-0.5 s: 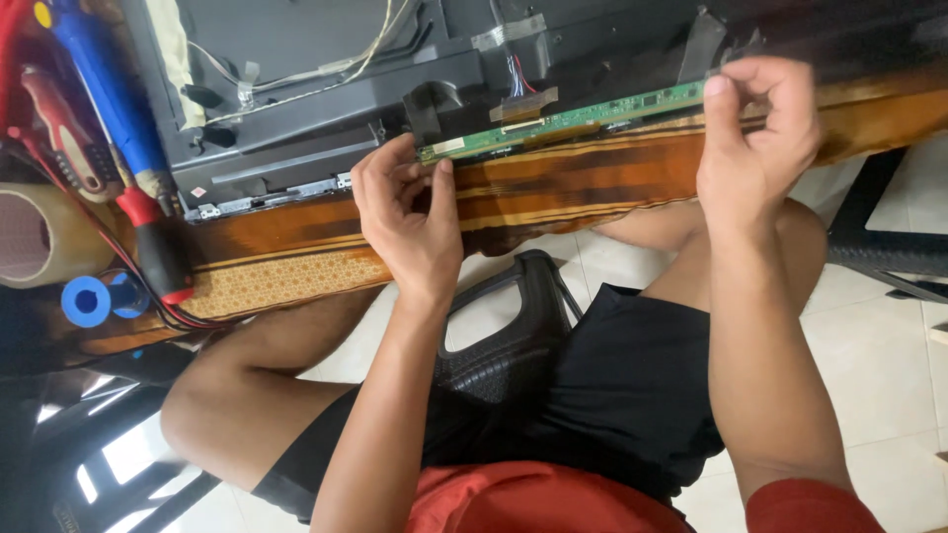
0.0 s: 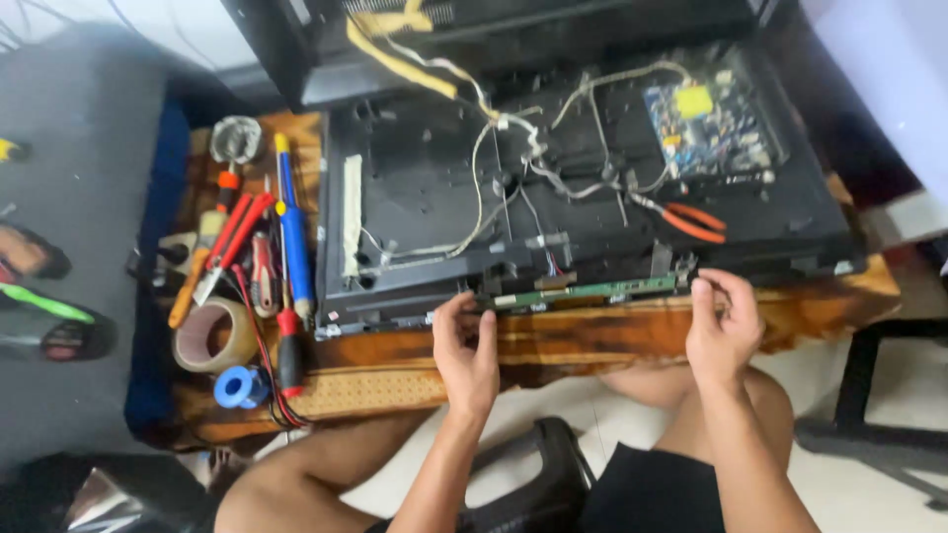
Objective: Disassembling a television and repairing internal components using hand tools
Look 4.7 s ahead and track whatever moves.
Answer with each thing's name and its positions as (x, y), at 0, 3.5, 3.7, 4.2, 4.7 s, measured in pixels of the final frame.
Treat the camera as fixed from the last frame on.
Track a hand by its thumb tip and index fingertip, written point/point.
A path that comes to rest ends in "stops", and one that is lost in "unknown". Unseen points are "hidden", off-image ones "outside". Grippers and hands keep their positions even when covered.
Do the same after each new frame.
black TV back cover: (496, 30) outside outside outside outside
long green circuit board strip: (590, 292) (630, 248) stops
left hand: (483, 318)/(467, 298) outside outside outside outside

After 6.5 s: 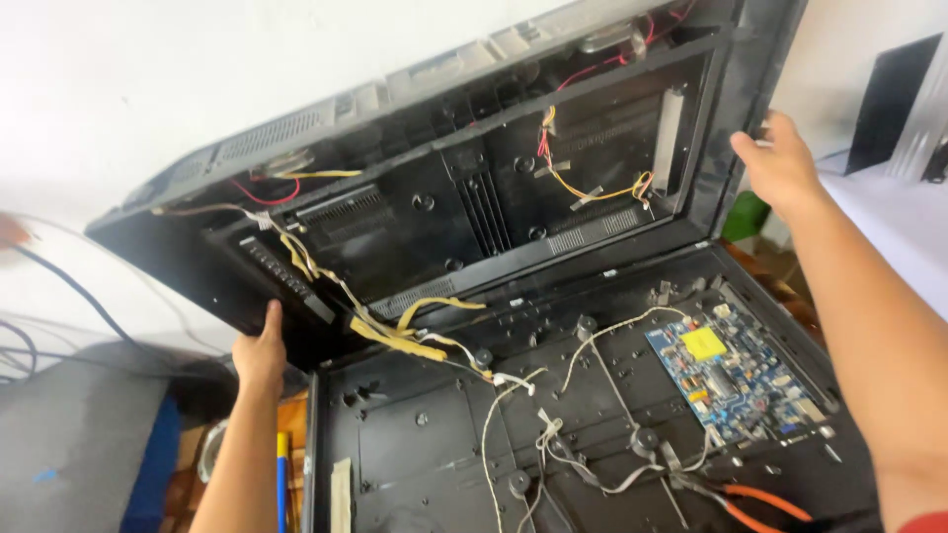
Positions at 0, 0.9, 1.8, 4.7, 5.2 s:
left hand: (276, 302)/(271, 318) (262, 382)/(235, 370) outside outside unknown
right hand: (739, 137)/(764, 124) (828, 314)/(816, 284) outside outside unknown

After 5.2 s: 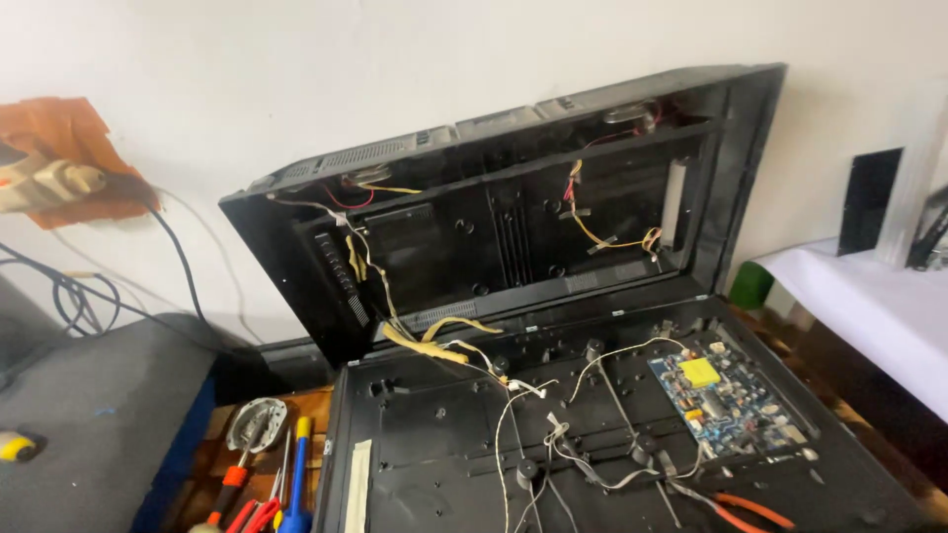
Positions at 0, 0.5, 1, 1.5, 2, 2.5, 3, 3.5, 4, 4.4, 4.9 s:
red utility knife: (255, 517) (255, 517) (255, 517) (235, 505) (277, 479) outside outside outside outside outside outside

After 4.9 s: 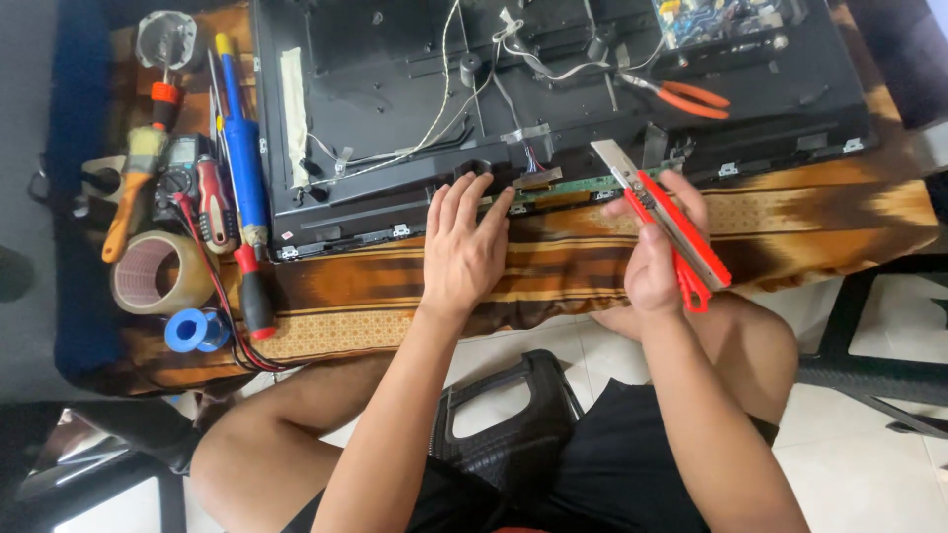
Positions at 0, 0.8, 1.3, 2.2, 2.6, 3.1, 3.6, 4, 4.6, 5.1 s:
red utility knife: (670, 232) (613, 260) stops
left hand: (502, 217)/(511, 189) (522, 228)/(523, 191) (517, 223)/(523, 192) (496, 214)/(516, 200) stops
right hand: (644, 224)/(661, 179) (559, 219)/(573, 195) (554, 225)/(563, 208) stops

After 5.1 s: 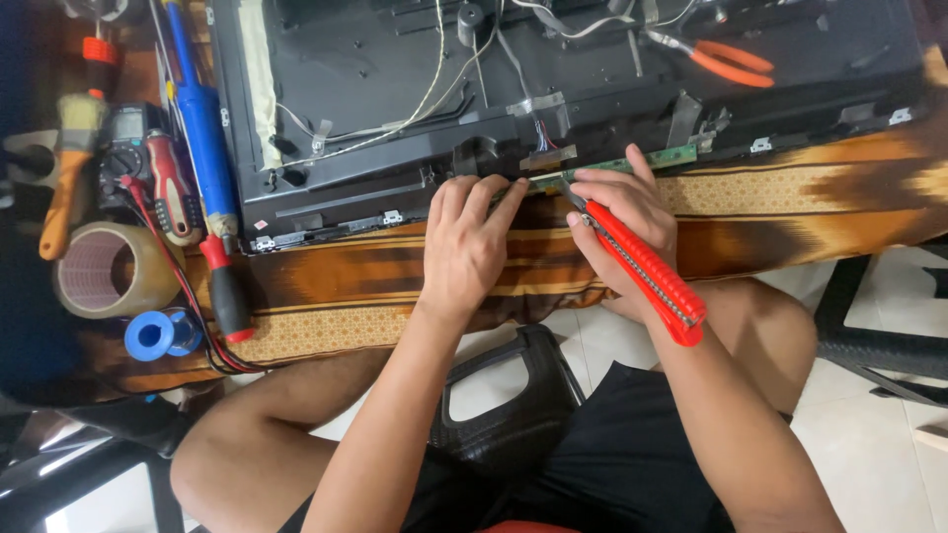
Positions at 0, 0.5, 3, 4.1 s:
red utility knife: (643, 266) (645, 267) outside outside
right hand: (567, 211)/(574, 192) (570, 211)/(576, 194) (559, 20)/outside (505, 34)/outside

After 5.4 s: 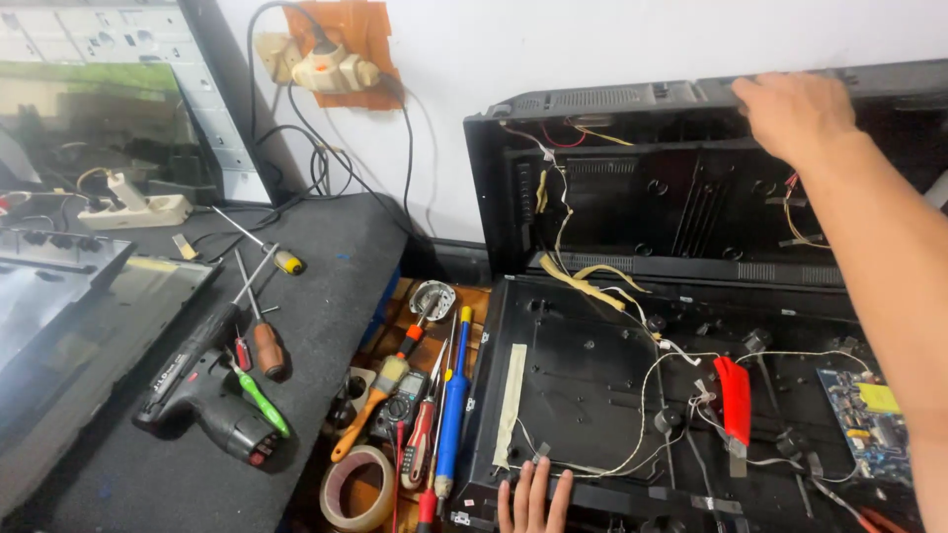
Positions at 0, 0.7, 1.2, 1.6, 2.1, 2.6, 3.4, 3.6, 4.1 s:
black TV back cover: (704, 192) (734, 188) (727, 187) (742, 228) stops
black and red screwdriver: (427, 512) (427, 512) (427, 512) (427, 512) (435, 494) (436, 472) (455, 460) (458, 472) (447, 479)
left hand: (561, 491)/(570, 472) outside/(564, 453) outside/(568, 454) outside/(549, 489) outside/(436, 498) (433, 526)/(442, 489) (457, 503)/(459, 476) (449, 479)/(450, 462) (439, 378)/(437, 376)
right hand: (757, 105)/(752, 103) (798, 104)/(806, 100) (771, 153)/(788, 97) outside outside outside outside outside outside

